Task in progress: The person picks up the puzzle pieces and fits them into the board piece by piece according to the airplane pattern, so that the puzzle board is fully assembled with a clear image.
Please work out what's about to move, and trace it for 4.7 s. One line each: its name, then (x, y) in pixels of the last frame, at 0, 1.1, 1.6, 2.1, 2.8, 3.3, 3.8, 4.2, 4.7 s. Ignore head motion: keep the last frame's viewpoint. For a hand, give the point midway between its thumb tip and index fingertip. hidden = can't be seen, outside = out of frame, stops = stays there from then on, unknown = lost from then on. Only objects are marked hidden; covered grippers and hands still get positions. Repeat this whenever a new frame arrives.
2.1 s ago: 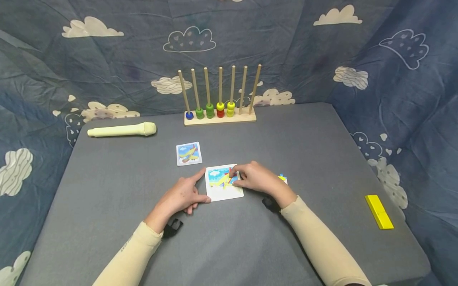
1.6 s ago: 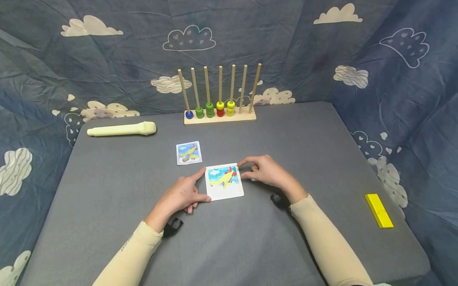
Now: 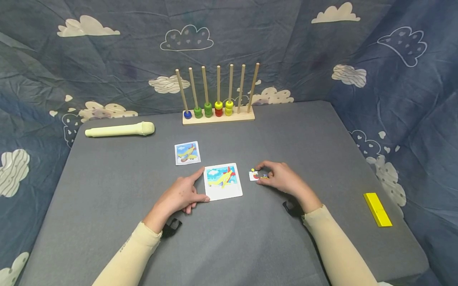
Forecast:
white puzzle piece with red propeller: (254, 176) (250, 174) (217, 189) (216, 189) (217, 189) (214, 192) stops
right hand: (263, 176) (257, 175) (224, 189) (222, 191) (221, 190) (257, 173) (275, 180) stops

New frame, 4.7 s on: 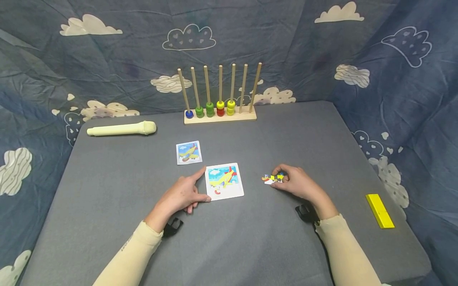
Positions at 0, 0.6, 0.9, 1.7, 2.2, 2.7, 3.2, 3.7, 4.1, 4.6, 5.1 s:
puzzle piece with airplane nose and wheels: (269, 180) (268, 180) (250, 180) (225, 189) stops
right hand: (279, 180) (278, 181) (259, 181) (235, 189) (230, 190) (230, 191) (237, 186) (284, 174) (291, 178) stops

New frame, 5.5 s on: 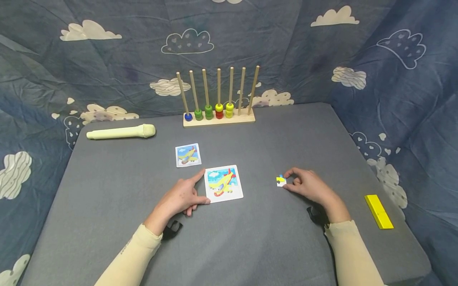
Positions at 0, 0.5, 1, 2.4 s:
puzzle piece with yellow wing tip: (281, 181) (253, 184) (234, 190) (234, 189)
right hand: (290, 181) (263, 185) (244, 190) (239, 190)

